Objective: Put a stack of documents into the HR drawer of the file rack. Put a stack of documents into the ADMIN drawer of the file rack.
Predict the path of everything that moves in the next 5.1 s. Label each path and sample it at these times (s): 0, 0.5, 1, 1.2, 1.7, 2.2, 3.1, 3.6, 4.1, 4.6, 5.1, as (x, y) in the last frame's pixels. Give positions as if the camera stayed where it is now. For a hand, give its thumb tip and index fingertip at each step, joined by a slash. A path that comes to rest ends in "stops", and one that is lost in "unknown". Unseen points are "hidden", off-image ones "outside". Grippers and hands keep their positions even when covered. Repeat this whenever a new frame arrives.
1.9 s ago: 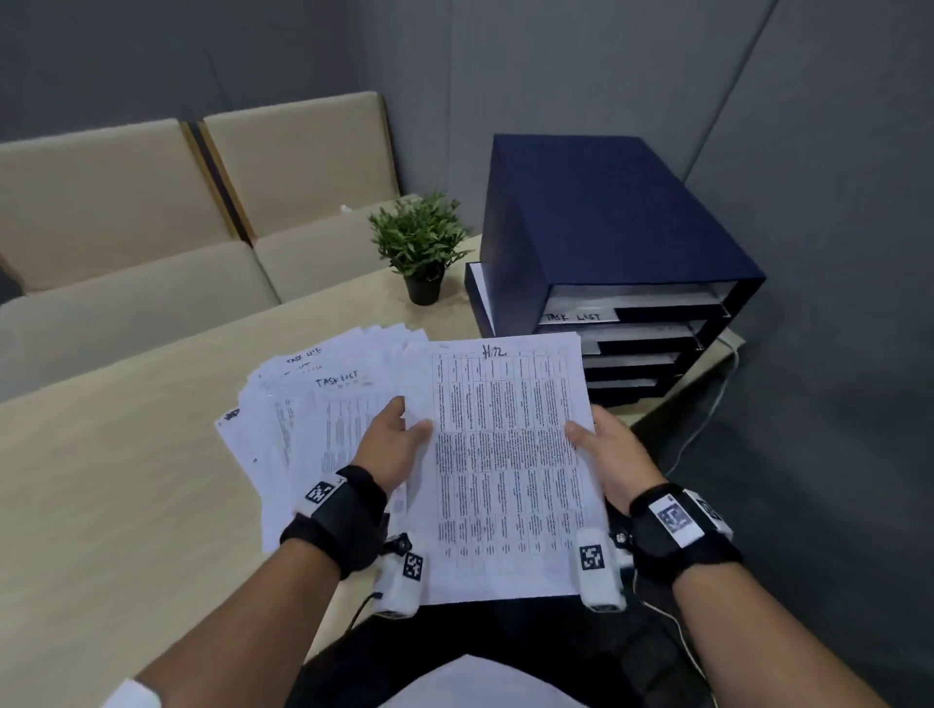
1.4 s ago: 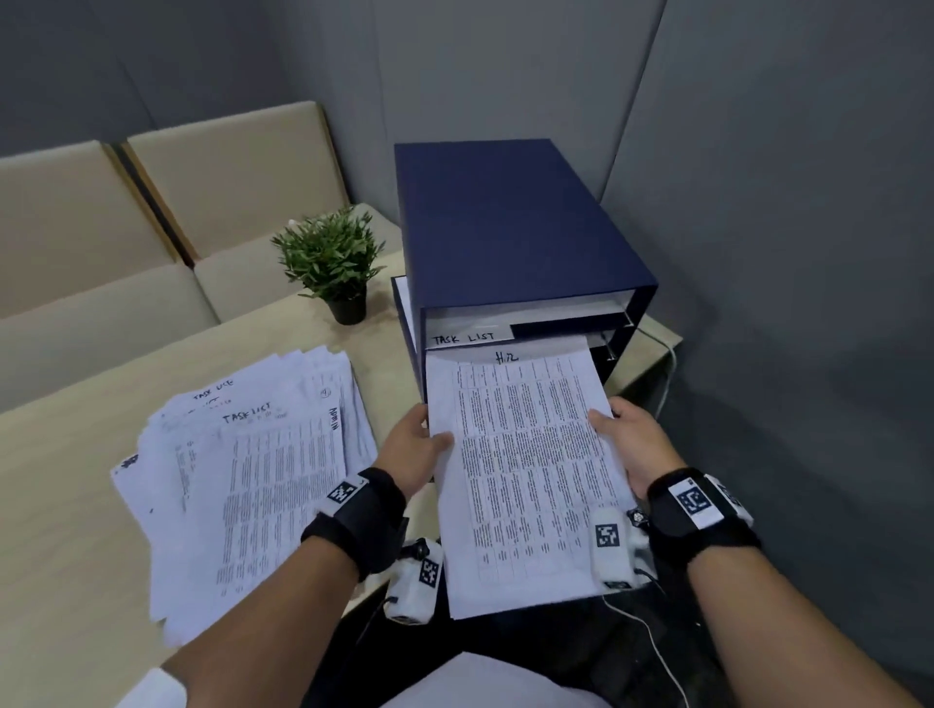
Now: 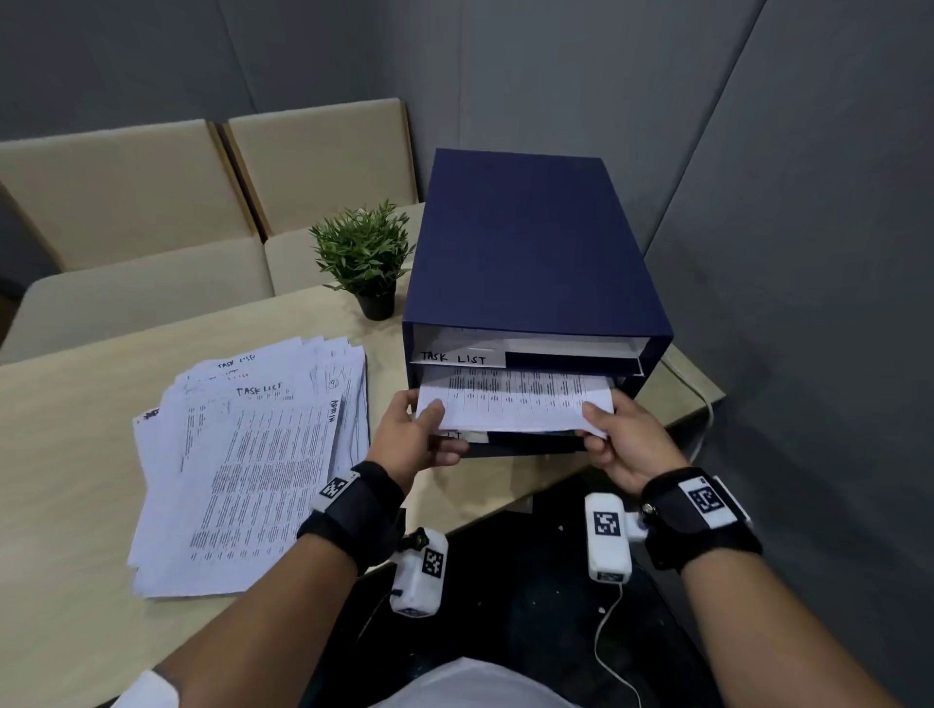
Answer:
stack of printed papers marked ADMIN: (251, 489) (251, 489) (251, 489) (251, 489) (255, 488) (264, 479) (363, 493) (483, 505) (505, 544) (511, 479) (513, 440)
left hand: (438, 403)/(432, 396) (408, 425)/(404, 412) (288, 462)/(290, 452) (226, 477)/(231, 466) (188, 513)/(197, 493) (177, 497)/(179, 473) (290, 452)/(302, 431) (414, 447)/(421, 467) (430, 486)/(436, 505) (442, 477)/(445, 466) (436, 461)/(441, 437)
right hand: (582, 406)/(580, 397) (573, 381)/(570, 384) (410, 436)/(412, 442) (354, 458)/(355, 461) (307, 492)/(330, 482) (334, 489)/(337, 490) (446, 462)/(436, 447) (561, 467)/(544, 465) (568, 491)/(552, 490) (581, 431)/(575, 432) (578, 429)/(571, 420)

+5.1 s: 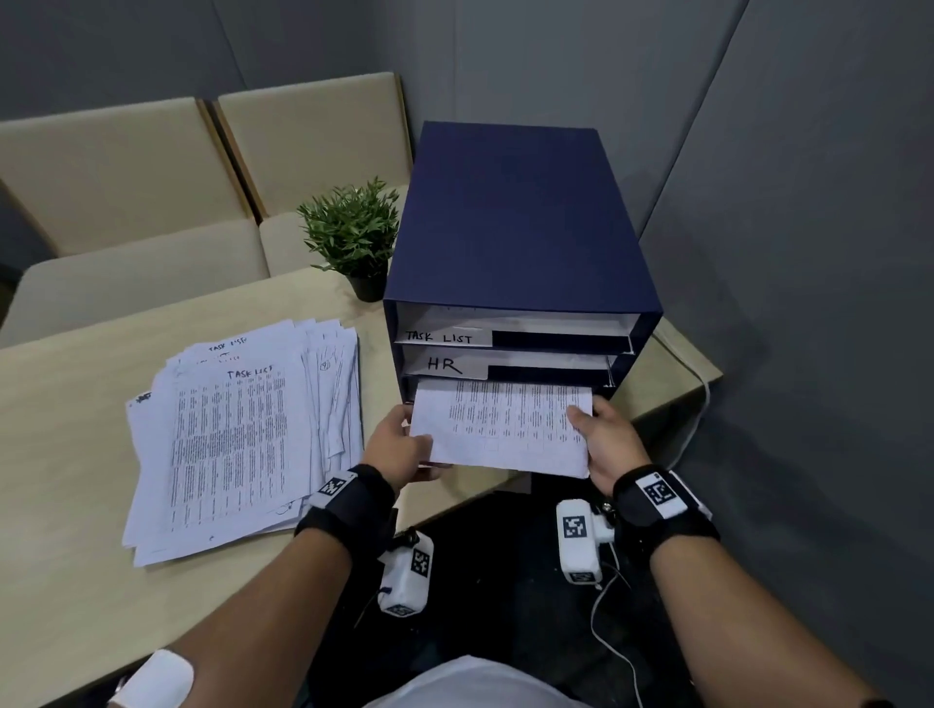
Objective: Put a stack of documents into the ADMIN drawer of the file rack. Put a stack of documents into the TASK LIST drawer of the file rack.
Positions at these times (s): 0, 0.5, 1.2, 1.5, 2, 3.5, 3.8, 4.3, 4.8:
stack of printed papers marked ADMIN: (502, 420) (494, 394) hidden hidden hidden hidden hidden hidden hidden
stack of printed papers marked TASK LIST: (229, 450) (229, 450) (229, 450) (229, 450) (262, 445) (305, 444) (361, 455) (481, 470) (513, 419)
left hand: (424, 442)/(430, 418) (421, 407)/(420, 401) (331, 438)/(335, 428) (230, 453)/(237, 441) (176, 493)/(182, 465) (150, 415)/(155, 390) (230, 416)/(229, 386) (387, 465)/(384, 437) (416, 437)/(416, 408)
right hand: (568, 409)/(562, 400) (560, 400)/(562, 390) (457, 413)/(457, 416) (345, 444)/(345, 446) (277, 470)/(313, 452) (281, 420)/(328, 396) (393, 437)/(394, 417) (552, 473)/(539, 450) (591, 417)/(579, 405)

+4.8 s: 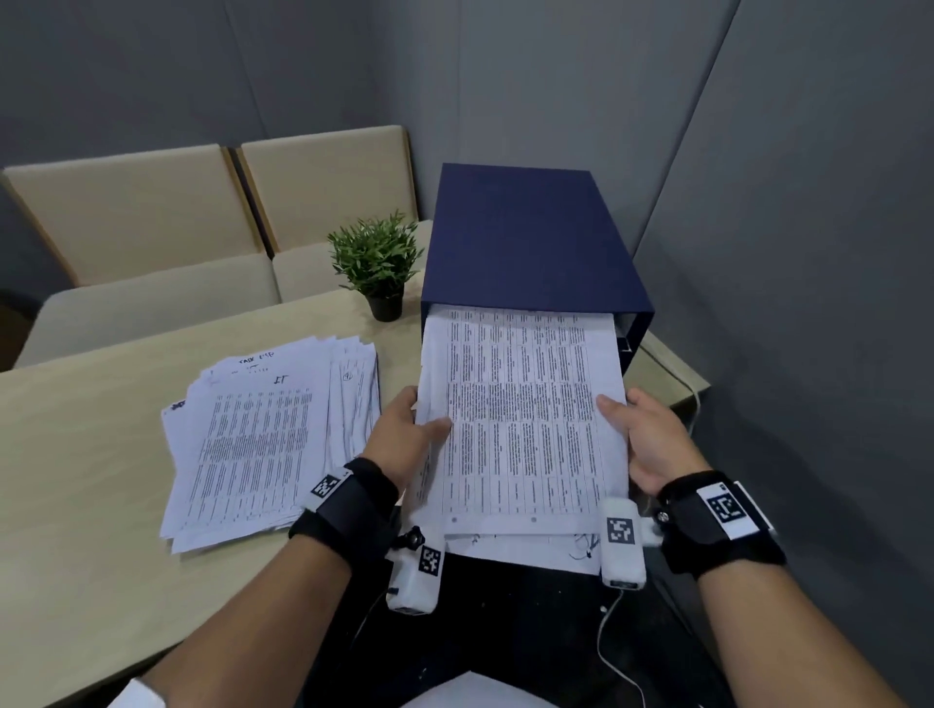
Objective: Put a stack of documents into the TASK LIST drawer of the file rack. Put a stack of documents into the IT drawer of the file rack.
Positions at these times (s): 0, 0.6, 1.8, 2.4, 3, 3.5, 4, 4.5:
stack of printed papers marked TASK LIST: (525, 416) (525, 362) hidden hidden hidden hidden hidden hidden
stack of printed papers marked IT: (251, 453) (251, 453) (251, 453) (251, 453) (296, 462) (321, 461) (309, 461) (394, 517)
left hand: (447, 420)/(446, 396) (448, 376)/(435, 341) (333, 397)/(335, 386) (205, 467)/(205, 451) (201, 483)/(204, 464) (205, 490)/(212, 474) (191, 438)/(186, 417) (300, 463)/(305, 453)
right hand: (597, 402)/(587, 393) (590, 371)/(578, 363) (451, 375)/(457, 375) (307, 444)/(316, 444) (322, 461)/(323, 454) (354, 452)/(352, 451) (344, 455)/(336, 453) (435, 483)/(424, 471)

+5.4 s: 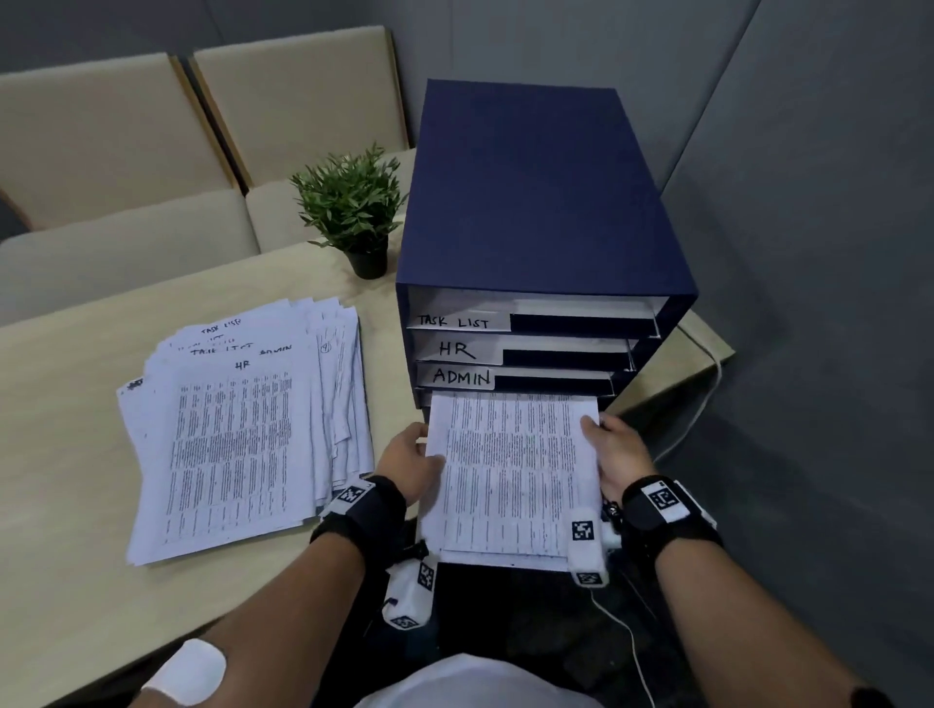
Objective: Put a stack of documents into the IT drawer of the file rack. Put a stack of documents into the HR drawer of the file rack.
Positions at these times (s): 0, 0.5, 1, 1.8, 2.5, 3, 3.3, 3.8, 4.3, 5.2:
stack of printed papers marked IT: (514, 467) (506, 430) (508, 403) hidden hidden hidden hidden hidden hidden hidden
second stack of printed papers marked HR: (231, 450) (231, 450) (231, 450) (231, 450) (243, 456) (245, 456) (230, 442) (344, 453) (487, 486) (530, 389)
left hand: (438, 459)/(444, 441) (433, 446)/(437, 423) (436, 433)/(429, 414) (242, 456)/(245, 437) (151, 505)/(151, 479) (144, 483)/(140, 455) (148, 459)/(146, 431) (245, 440)/(255, 424) (410, 459)/(413, 433) (447, 426)/(446, 400)
right hand: (581, 422)/(569, 423) (571, 417)/(561, 412) (571, 405)/(575, 401) (389, 441)/(390, 441) (277, 469)/(310, 445) (282, 486)/(274, 473) (269, 501)/(297, 480) (406, 461)/(395, 441) (568, 454)/(556, 463) (613, 387)/(607, 384)

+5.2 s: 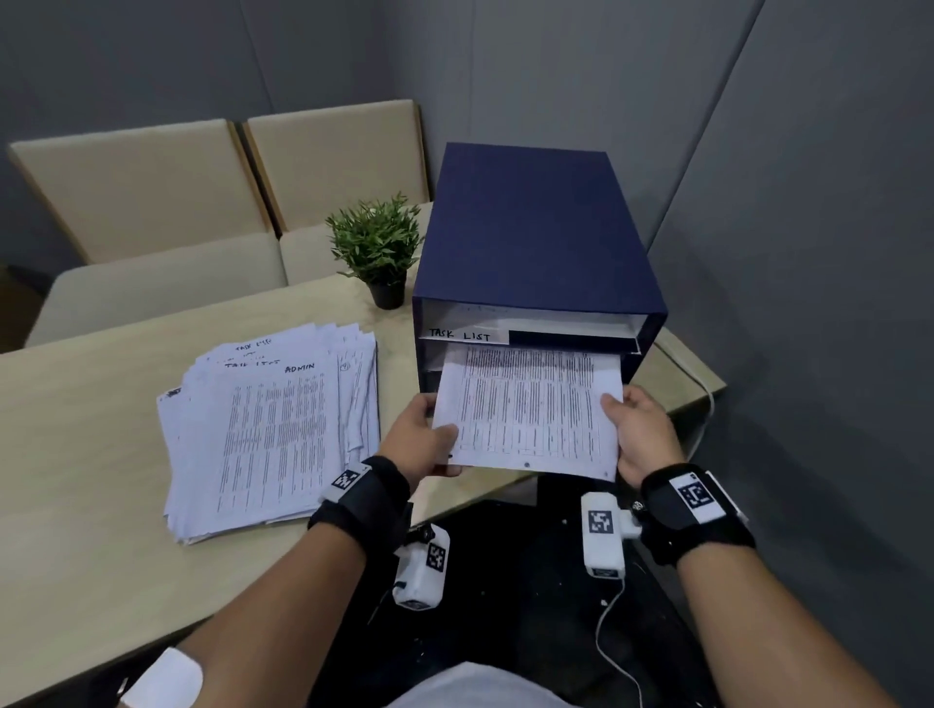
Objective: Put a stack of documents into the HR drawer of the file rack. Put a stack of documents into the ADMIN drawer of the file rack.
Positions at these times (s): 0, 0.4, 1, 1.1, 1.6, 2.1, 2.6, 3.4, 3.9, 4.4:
second stack of printed papers marked HR: (528, 401) (522, 383) hidden hidden hidden hidden hidden hidden hidden hidden
second stack of printed papers marked ADMIN: (271, 438) (271, 438) (271, 438) (271, 438) (271, 438) (286, 442) (307, 451) (325, 450) (444, 509) (519, 477)
left hand: (452, 427)/(452, 405) (449, 395)/(443, 379) (413, 408)/(410, 395) (392, 415)/(392, 402) (236, 441)/(239, 428) (210, 465)/(208, 445) (209, 466)/(211, 447) (235, 430)/(245, 411) (373, 436)/(370, 458) (445, 467)/(451, 456)
right hand: (601, 399)/(595, 395) (588, 404)/(580, 391) (544, 374)/(545, 374) (510, 386)/(511, 388) (348, 431)/(344, 430) (309, 449)/(341, 433) (354, 445)/(350, 447) (367, 440)/(365, 427) (509, 473)/(495, 468) (588, 441)/(576, 441)

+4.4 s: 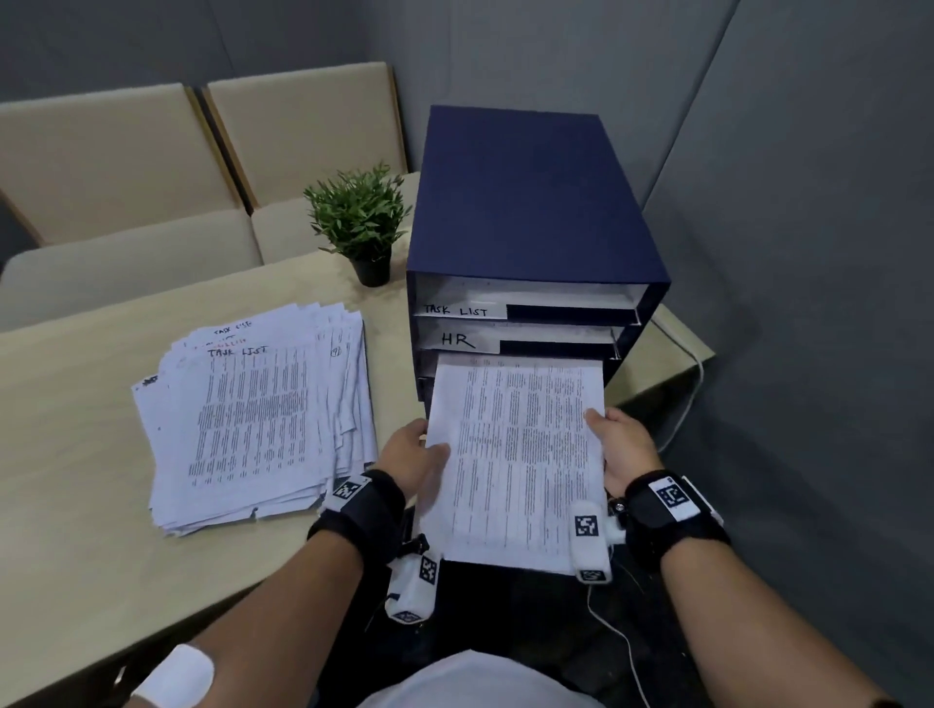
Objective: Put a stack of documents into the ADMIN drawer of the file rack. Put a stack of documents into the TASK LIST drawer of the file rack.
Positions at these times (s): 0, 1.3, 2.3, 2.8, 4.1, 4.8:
second stack of printed papers marked TASK LIST: (251, 418) (251, 418) (251, 418) (295, 424) (331, 433) (354, 420)
left hand: (443, 447)/(448, 436) (423, 404)/(413, 392) (219, 447)/(223, 429) (197, 475)/(190, 446) (202, 474)/(205, 454) (175, 466)/(179, 448)
right hand: (586, 415)/(574, 415) (567, 372)/(557, 367) (325, 425)/(327, 424) (293, 448)/(331, 427) (344, 462)/(354, 466) (381, 454)/(365, 450)

